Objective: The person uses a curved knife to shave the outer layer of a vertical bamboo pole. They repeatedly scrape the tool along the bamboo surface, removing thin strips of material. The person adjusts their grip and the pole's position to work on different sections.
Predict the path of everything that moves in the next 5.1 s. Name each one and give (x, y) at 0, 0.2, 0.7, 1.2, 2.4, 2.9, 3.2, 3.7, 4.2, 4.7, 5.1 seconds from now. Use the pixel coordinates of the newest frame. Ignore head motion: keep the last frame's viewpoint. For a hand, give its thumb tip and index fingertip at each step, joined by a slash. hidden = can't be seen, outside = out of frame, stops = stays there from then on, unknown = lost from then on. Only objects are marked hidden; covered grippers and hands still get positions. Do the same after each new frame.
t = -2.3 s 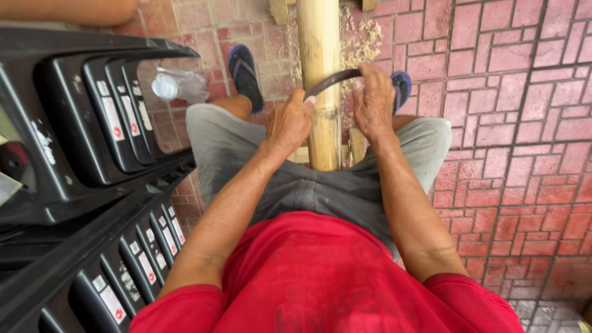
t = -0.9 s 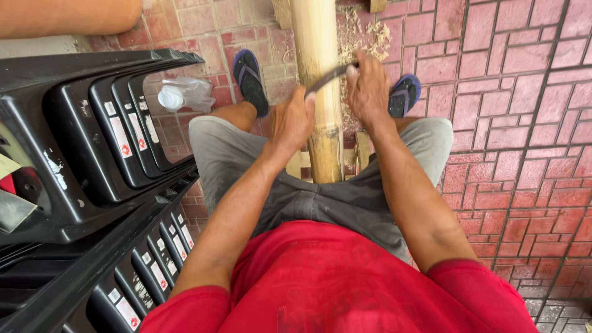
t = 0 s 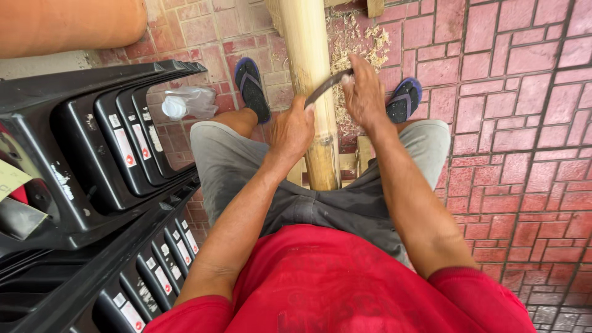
curved dark knife: (323, 88) (326, 84) (313, 74) (309, 69) (299, 77) (297, 57) (296, 57) (296, 72) (307, 115) (306, 80) (302, 98)
bamboo pole: (312, 69) (312, 69) (299, 51) (292, 59) (254, 91) stops
left hand: (313, 104)/(304, 101) (310, 115)/(303, 111) (295, 95)/(294, 92) (286, 88)/(288, 88) (285, 79)/(281, 85) (286, 80)/(280, 87) (285, 79)/(278, 85) (286, 85)/(278, 93) (294, 124)/(287, 124) (291, 81)/(283, 88) (289, 99)/(281, 105)
right hand: (345, 79)/(362, 53) (321, 137)/(358, 103) (296, 126)/(317, 95) (294, 124)/(326, 86) (324, 60)/(331, 51) (325, 65)/(334, 58) (323, 64)/(333, 54) (324, 69)/(331, 58) (330, 107)/(339, 98) (333, 65)/(342, 55) (327, 81)/(337, 71)

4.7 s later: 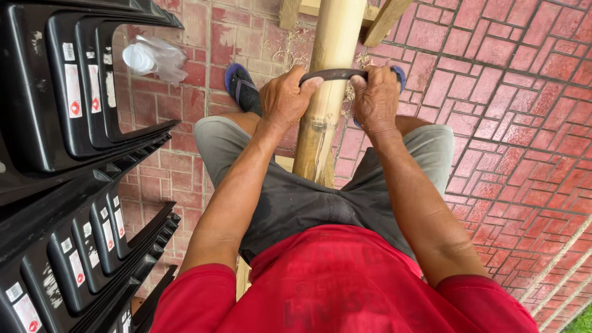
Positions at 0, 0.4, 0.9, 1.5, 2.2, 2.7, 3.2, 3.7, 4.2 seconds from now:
curved dark knife: (330, 74) (321, 91) (325, 69) (319, 85) (324, 61) (314, 116) (319, 101) (321, 75) (329, 68)
left hand: (322, 70)/(306, 74) (314, 87)/(298, 91) (309, 84)/(294, 89) (312, 76)/(297, 79) (310, 80)/(294, 84) (304, 122)/(291, 124) (310, 94)/(296, 97) (308, 85)/(293, 91) (315, 75)/(298, 80)
right hand: (358, 69)/(368, 63) (348, 82)/(360, 76) (344, 80)/(356, 73) (343, 74)/(355, 68) (343, 77)/(353, 71) (338, 117)/(346, 108) (341, 89)/(351, 82) (345, 82)/(356, 75) (357, 71)/(367, 62)

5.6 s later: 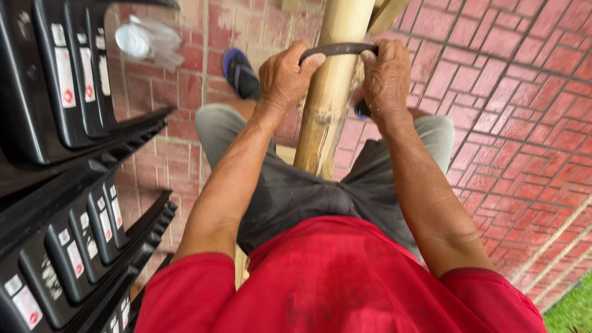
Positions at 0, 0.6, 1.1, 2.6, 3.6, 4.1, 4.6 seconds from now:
curved dark knife: (334, 49) (335, 71) (328, 87) (329, 98) (323, 88) (324, 98) (323, 106)
left hand: (320, 63)/(303, 68) (319, 80)/(304, 81) (315, 91)/(297, 92) (314, 97)/(305, 94) (312, 105)/(301, 101) (312, 100)/(301, 99) (316, 96)/(301, 96)
right hand: (363, 64)/(372, 60) (360, 86)/(368, 79) (354, 94)/(364, 90) (405, 95)/(438, 80) (349, 104)/(358, 106) stops

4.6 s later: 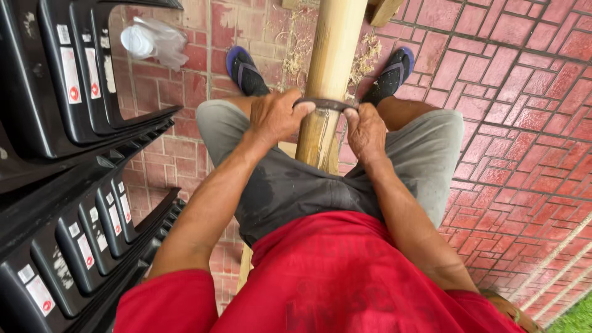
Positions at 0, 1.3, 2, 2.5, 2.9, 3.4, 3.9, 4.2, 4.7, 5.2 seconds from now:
curved dark knife: (324, 104) (322, 104) (328, 75) (327, 91) (323, 109) (331, 65) (326, 78) (329, 75) (326, 76) (330, 64)
left hand: (315, 94)/(300, 94) (312, 95)/(300, 95) (318, 92)/(303, 93) (318, 94)/(305, 94) (318, 98)/(306, 98) (316, 85)/(313, 83) (316, 98)/(310, 95) (311, 97)/(309, 95) (311, 96)/(307, 92) (314, 86)/(309, 81)
right hand: (352, 98)/(362, 100) (351, 97)/(365, 106) (355, 84)/(361, 89) (354, 88)/(355, 92) (352, 90)/(351, 94) (354, 74)/(350, 71) (350, 84)/(347, 83) (351, 84)/(348, 83) (346, 85)/(347, 83) (353, 68)/(352, 68)

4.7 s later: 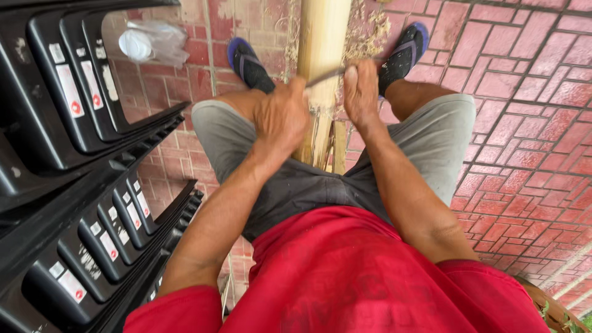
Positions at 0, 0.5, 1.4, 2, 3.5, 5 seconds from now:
curved dark knife: (323, 78) (327, 64) (325, 81) (324, 93) (323, 96) (237, 53)
bamboo pole: (322, 52) (322, 52) (322, 52) (322, 52) (322, 52) outside
left hand: (306, 104)/(301, 99) (310, 91)/(304, 87) (309, 103)/(304, 101) (306, 113)/(302, 112) (307, 107)/(293, 106) (233, 83)/(242, 92)
right hand: (348, 83)/(350, 79) (353, 65)/(354, 63) (352, 91)/(351, 87) (353, 105)/(353, 106) (347, 113)/(352, 113) (303, 29)/outside

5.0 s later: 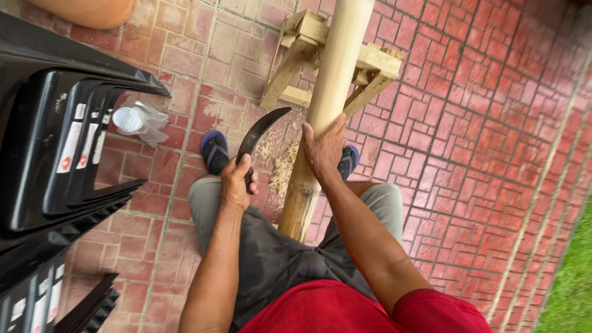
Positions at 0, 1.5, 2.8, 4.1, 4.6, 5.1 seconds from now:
curved dark knife: (253, 134) (253, 113) (256, 112) (274, 67) (302, 56) (347, 36)
bamboo pole: (329, 97) (347, 61) (345, 116) (332, 80) (336, 65) (336, 65)
left hand: (245, 155)/(248, 163) (250, 134)/(248, 143) (250, 125)/(248, 132) (262, 83)/(265, 95) (289, 70)/(289, 82) (332, 40)/(326, 49)
right hand: (304, 129)/(344, 116) (337, 95)/(334, 87) (307, 162)/(331, 145) (350, 38)/(353, 55) (363, 55)/(377, 44) (383, 42)/(384, 32)

